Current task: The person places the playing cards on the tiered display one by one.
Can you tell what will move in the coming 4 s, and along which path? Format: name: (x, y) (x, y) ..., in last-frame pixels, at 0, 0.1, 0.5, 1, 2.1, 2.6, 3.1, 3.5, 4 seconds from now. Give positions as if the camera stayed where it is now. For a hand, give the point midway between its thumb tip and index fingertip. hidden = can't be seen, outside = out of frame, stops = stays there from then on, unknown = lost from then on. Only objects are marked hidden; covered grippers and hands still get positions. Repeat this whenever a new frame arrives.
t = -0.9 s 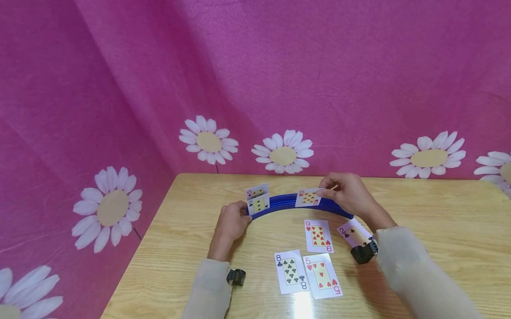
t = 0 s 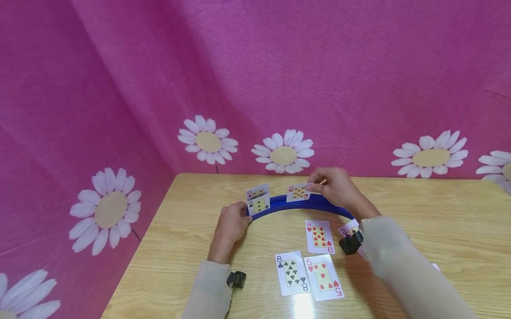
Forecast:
nine of hearts playing card: (299, 192) (297, 192) (291, 189) (287, 186) stops
right hand: (308, 185) (307, 185) (301, 181) (296, 179) (295, 180) (293, 182) (293, 182) (298, 179) (312, 189)

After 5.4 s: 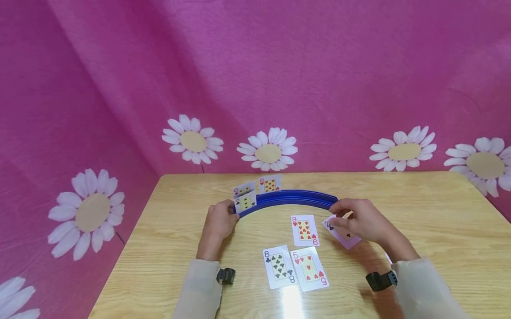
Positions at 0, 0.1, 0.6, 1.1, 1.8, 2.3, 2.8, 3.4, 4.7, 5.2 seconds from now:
queen of spades playing card: (388, 258) (388, 258) (388, 258) (388, 258) (388, 258) (388, 258) (388, 258) (415, 274) stops
right hand: (329, 215) (331, 216) (345, 222) (359, 225) (374, 234) (390, 243) (398, 248) (403, 253) (401, 251) (403, 249)

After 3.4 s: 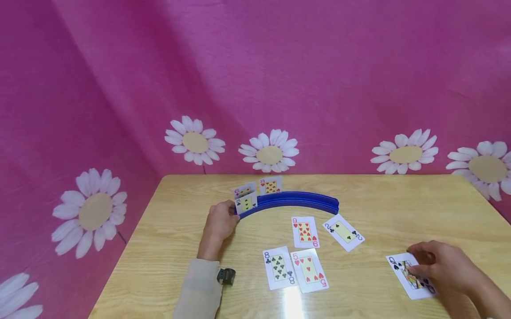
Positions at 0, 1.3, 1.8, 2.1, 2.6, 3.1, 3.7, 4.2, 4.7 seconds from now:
queen of spades playing card: (411, 276) (409, 276) (410, 274) (408, 273) (403, 270) (404, 267) (404, 261) (405, 257) (394, 251)
right hand: (403, 256) (402, 254) (403, 251) (405, 249) (406, 247) (407, 245) (408, 242) (405, 239) (394, 232)

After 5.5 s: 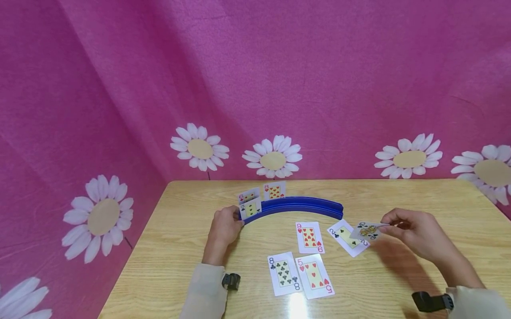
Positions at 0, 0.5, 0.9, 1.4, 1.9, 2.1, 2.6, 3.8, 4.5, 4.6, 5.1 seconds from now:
queen of spades playing card: (367, 230) (355, 224) (344, 219) (332, 215) (320, 211) (315, 209) (304, 207) (286, 202) (278, 202) stops
right hand: (378, 224) (366, 218) (353, 214) (341, 210) (330, 205) (326, 204) (315, 201) (295, 197) (288, 196) stops

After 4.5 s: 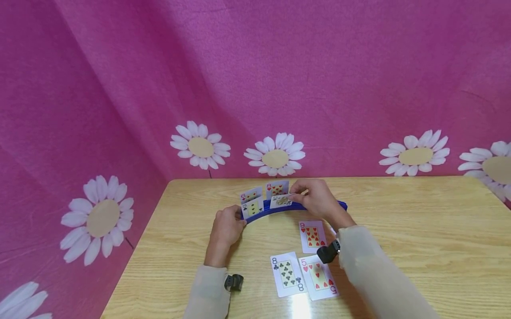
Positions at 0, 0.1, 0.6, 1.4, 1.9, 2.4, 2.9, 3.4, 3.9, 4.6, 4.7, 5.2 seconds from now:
right hand: (291, 195) (291, 195) (288, 196) (287, 195) (295, 193) (302, 200) (312, 205) (322, 209) (331, 212) (345, 216) stops

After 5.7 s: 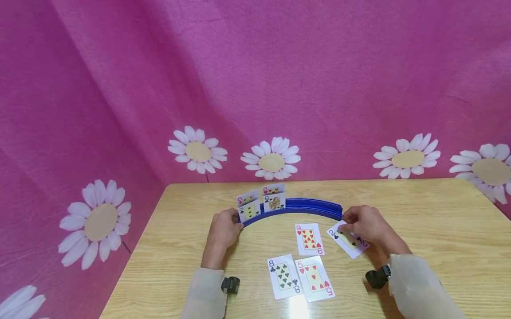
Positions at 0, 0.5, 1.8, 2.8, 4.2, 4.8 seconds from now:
two of clubs playing card: (348, 239) (347, 240) (354, 246) (356, 243) (357, 236) (355, 230)
right hand: (340, 222) (340, 223) (342, 224) (348, 219) (354, 218) (350, 212)

